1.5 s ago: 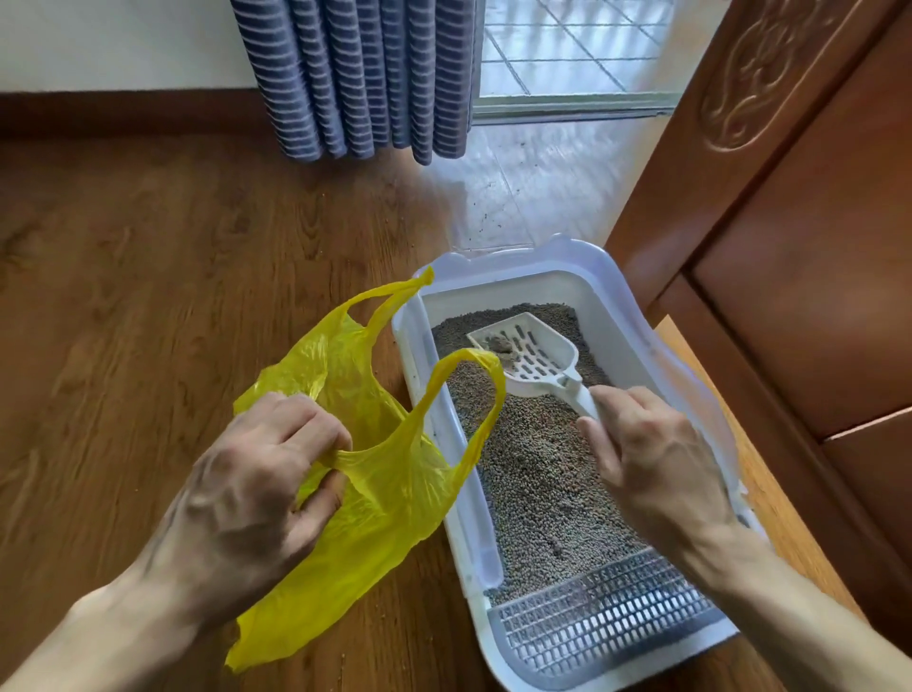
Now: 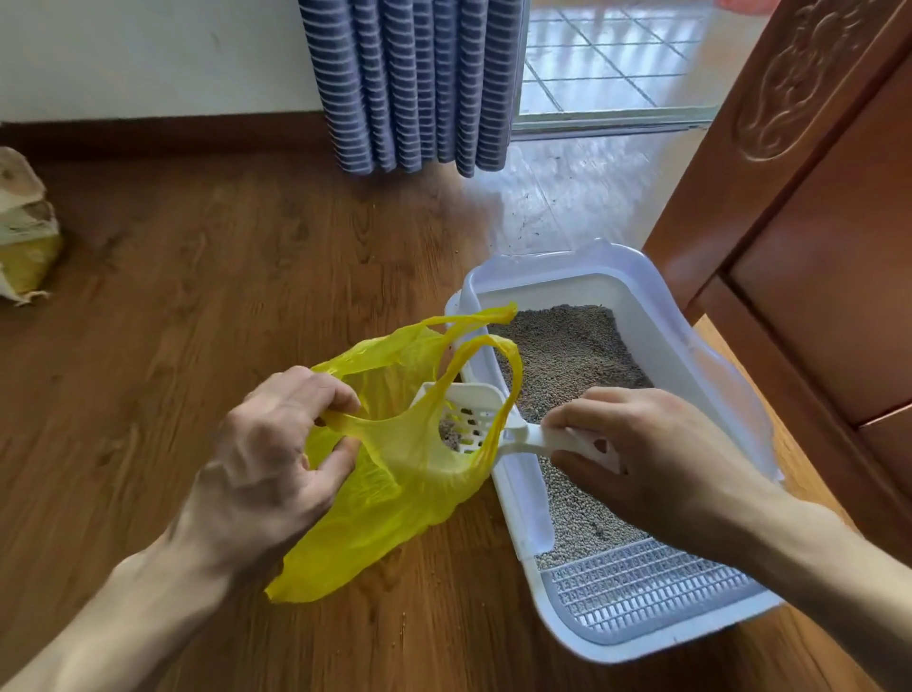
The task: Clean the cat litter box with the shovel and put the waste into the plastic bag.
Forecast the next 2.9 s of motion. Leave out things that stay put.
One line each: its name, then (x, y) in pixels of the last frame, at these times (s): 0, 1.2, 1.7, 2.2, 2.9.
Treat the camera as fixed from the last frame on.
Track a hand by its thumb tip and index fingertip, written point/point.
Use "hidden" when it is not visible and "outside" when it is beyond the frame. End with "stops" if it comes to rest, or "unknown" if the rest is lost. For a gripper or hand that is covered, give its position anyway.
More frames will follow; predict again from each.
yellow plastic bag: (382, 464) (386, 451) (408, 451) (416, 456) (412, 474)
white slotted litter scoop: (492, 428) (514, 383) (639, 384) (589, 427) (589, 427)
left hand: (355, 438)/(356, 419) (345, 418)/(347, 406) (361, 419)/(363, 410) (374, 434)/(380, 421) (367, 505)/(379, 488)
right hand: (550, 461)/(550, 438) (580, 409)/(580, 393) (684, 426)/(686, 398) (651, 442)/(659, 433) (500, 369)/(494, 337)

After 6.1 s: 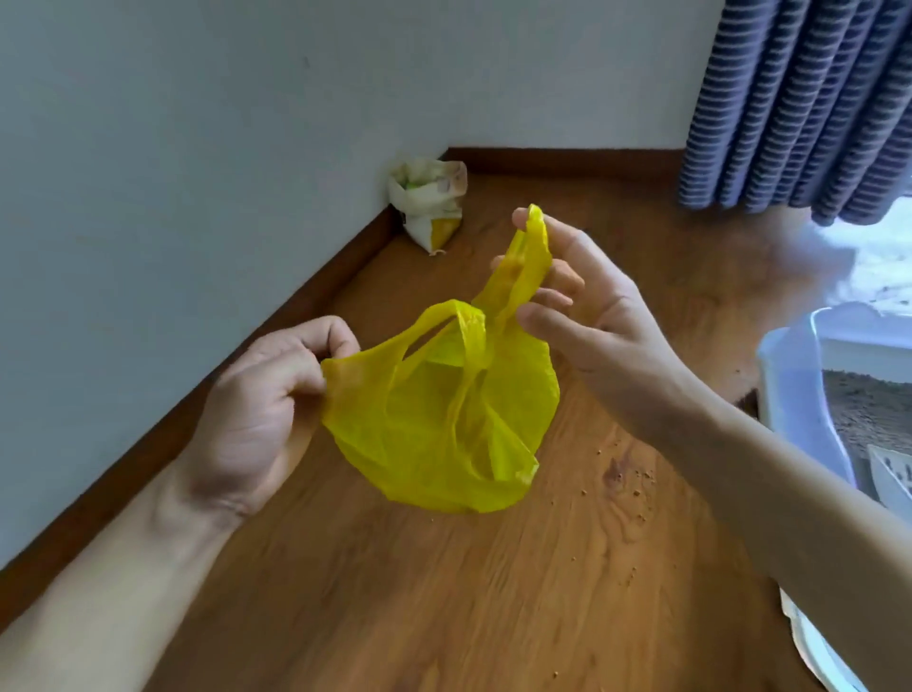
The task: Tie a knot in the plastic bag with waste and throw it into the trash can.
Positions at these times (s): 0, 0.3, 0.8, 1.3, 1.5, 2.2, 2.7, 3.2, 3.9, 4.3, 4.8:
yellow plastic bag: (449, 407) (388, 427) (331, 449) (286, 456) (288, 459) (350, 446) (321, 416) (330, 438) (325, 454) (332, 466) (339, 463)
left hand: (338, 379)/(349, 383) (341, 458)/(345, 409) (262, 372)/(278, 409) (259, 340)/(282, 363) (291, 329)/(317, 344) (323, 401)/(335, 417) (250, 351)/(260, 364) (240, 356)/(251, 367) (332, 383)/(328, 399) (354, 420)/(362, 395) (320, 388)/(331, 407)
right hand: (516, 310)/(513, 226) (450, 331)/(442, 256) (378, 380)/(379, 351) (320, 418)/(328, 426) (300, 425)/(304, 432) (363, 357)/(358, 375) (362, 341)/(357, 358) (389, 334)/(385, 347) (304, 403)/(297, 411) (323, 399)/(310, 405) (334, 409)/(343, 391)

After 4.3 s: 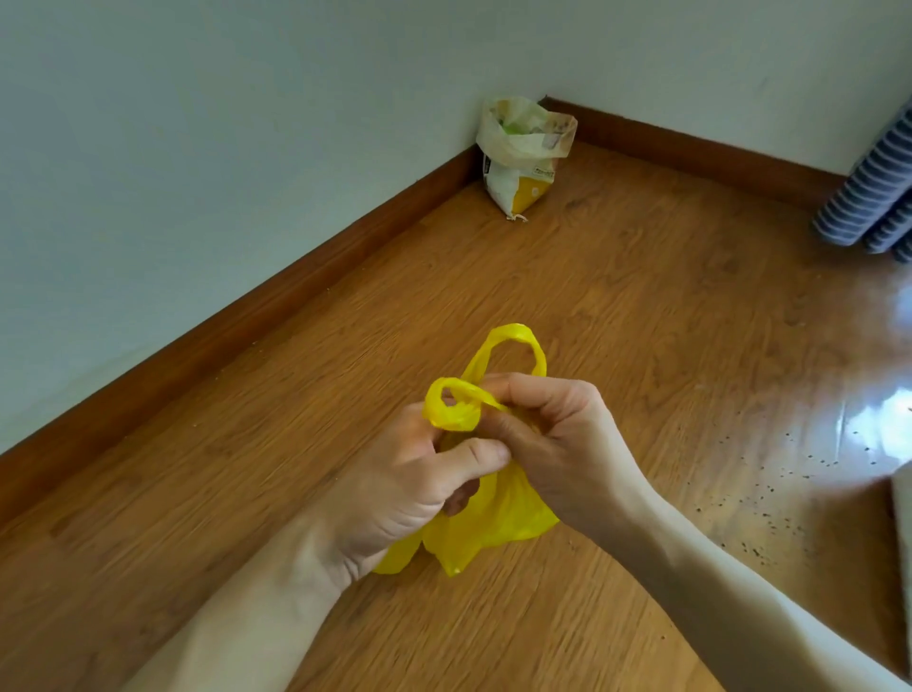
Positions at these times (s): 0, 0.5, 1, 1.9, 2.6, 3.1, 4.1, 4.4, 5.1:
yellow plastic bag: (482, 514) (472, 499) (479, 495) (470, 505) (482, 504) (474, 491) (486, 436) (487, 432) (502, 454)
left hand: (515, 451)/(545, 423) (452, 382)/(470, 416) (478, 410)/(467, 404) (497, 424)/(475, 424) (510, 456)/(502, 442) (484, 426)/(484, 419) (335, 409)/(340, 417) (384, 438)/(379, 427) (449, 396)/(463, 398)
right hand: (472, 407)/(453, 412) (475, 421)/(486, 396) (497, 405)/(514, 414) (481, 440)/(503, 458) (494, 416)/(504, 439) (523, 393)/(555, 427) (631, 409)/(626, 426) (577, 424)/(589, 425) (537, 414)/(531, 399)

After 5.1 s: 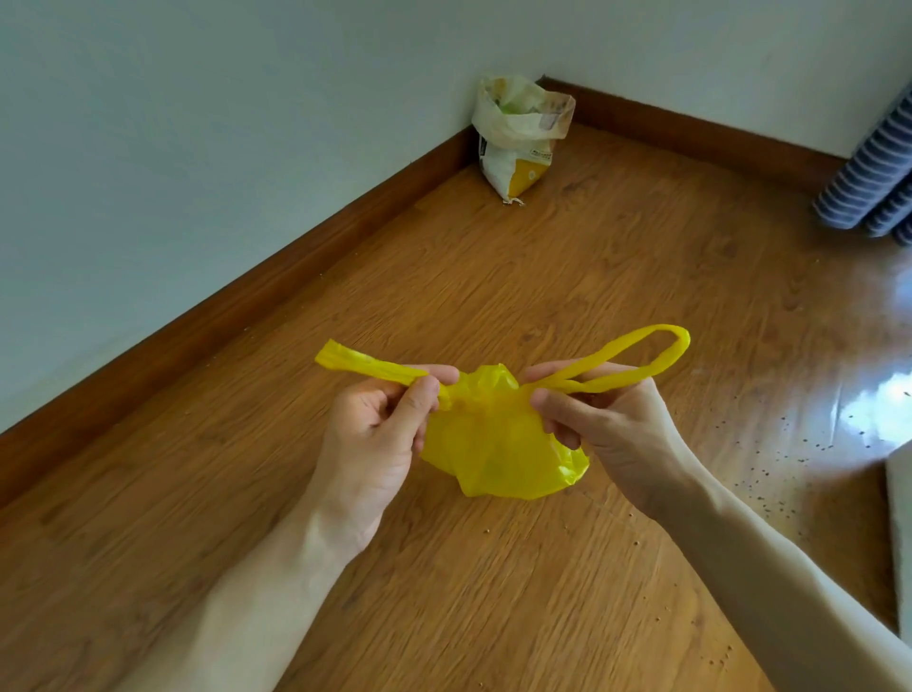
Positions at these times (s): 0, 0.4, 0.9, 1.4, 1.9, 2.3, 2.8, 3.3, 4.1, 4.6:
yellow plastic bag: (496, 435) (518, 413) (512, 441) (512, 476) (495, 499) (494, 535) (494, 541) (485, 494) (505, 524) (501, 486)
left hand: (442, 377)/(456, 379) (433, 375)/(466, 398) (422, 354)/(430, 400) (426, 385)/(446, 427) (448, 406)/(478, 448) (471, 440)/(452, 483) (510, 415)/(477, 471) (460, 420)/(446, 431) (497, 456)/(480, 457) (485, 436)/(482, 446)
right hand: (532, 396)/(526, 381) (592, 343)/(571, 373) (586, 352)/(586, 384) (590, 388)/(571, 432) (484, 437)/(489, 421) (464, 436)/(469, 417) (475, 449)/(488, 436) (509, 414)/(498, 428) (514, 445)/(512, 470) (506, 410)/(538, 446)

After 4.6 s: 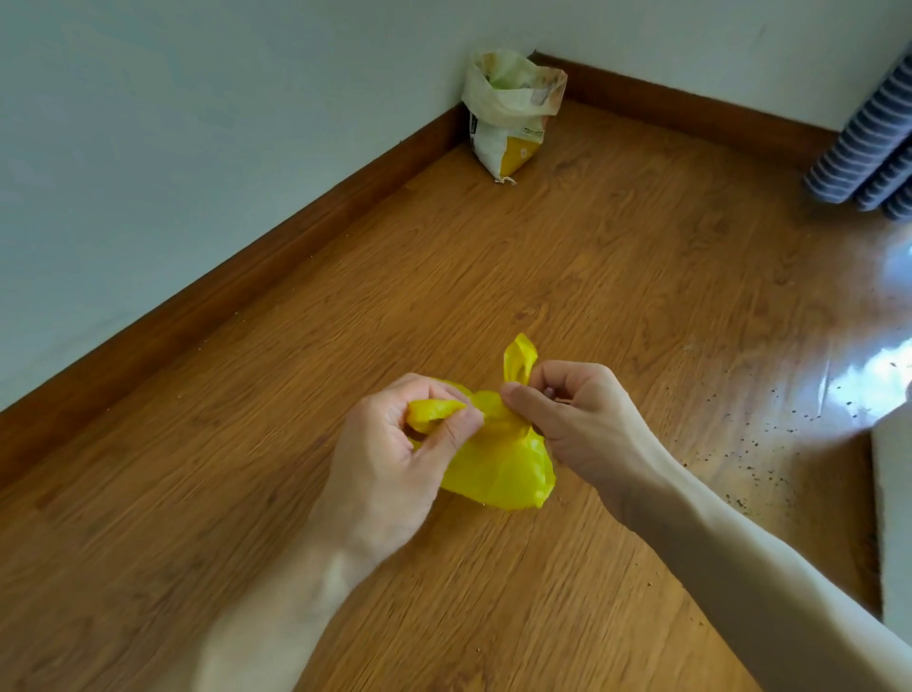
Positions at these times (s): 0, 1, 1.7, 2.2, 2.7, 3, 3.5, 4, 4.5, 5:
yellow plastic bag: (496, 457) (502, 488) (485, 525) (499, 509) (497, 507) (495, 493) (521, 503) (476, 437) (509, 473) (491, 496)
left hand: (478, 407)/(475, 418) (461, 412)/(446, 337) (472, 425)/(491, 436) (511, 408)/(505, 397) (456, 395)/(450, 407) (473, 411)/(456, 413) (501, 429)/(493, 423) (501, 429)/(484, 433) (447, 433)/(440, 440) (425, 391)/(419, 405)
right hand: (500, 383)/(531, 417) (528, 394)/(534, 408) (468, 430)/(476, 415) (491, 414)/(506, 405) (495, 407)/(502, 413) (487, 432)/(482, 388) (512, 427)/(536, 445) (494, 404)/(509, 420) (538, 390)/(543, 403) (534, 385)/(524, 372)

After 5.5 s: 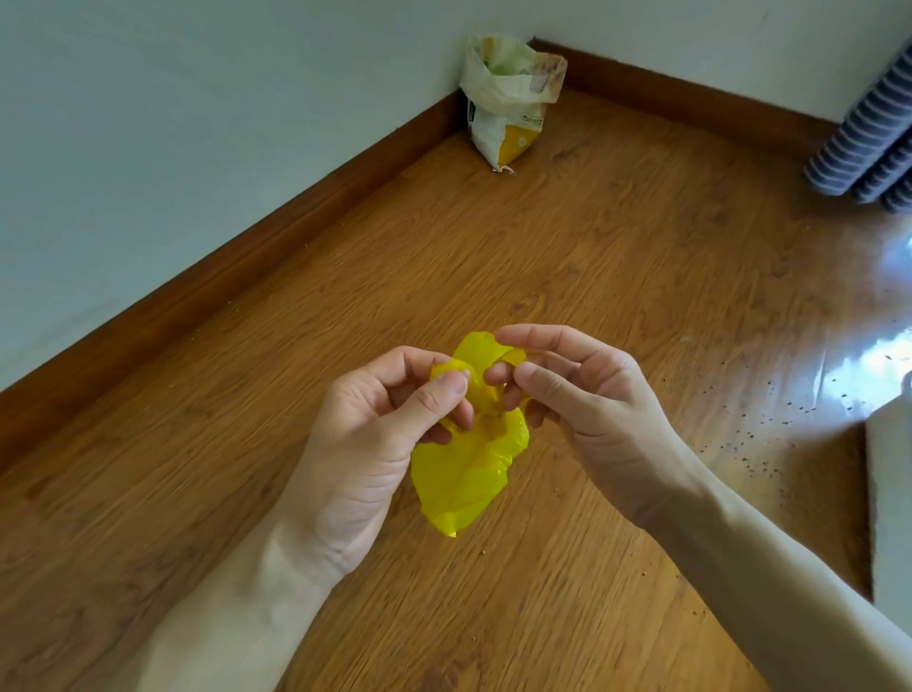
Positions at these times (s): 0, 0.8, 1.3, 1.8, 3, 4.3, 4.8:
yellow plastic bag: (467, 449) (495, 468) (495, 495) (498, 418) hidden hidden hidden
left hand: (463, 384)/(467, 381) (512, 409)/(509, 367) (484, 397)/(473, 402) (486, 305)/(479, 303) unknown
right hand: (516, 367)/(497, 339) (499, 391)/(482, 313) (486, 400)/(476, 383) (498, 307)/(505, 320) unknown

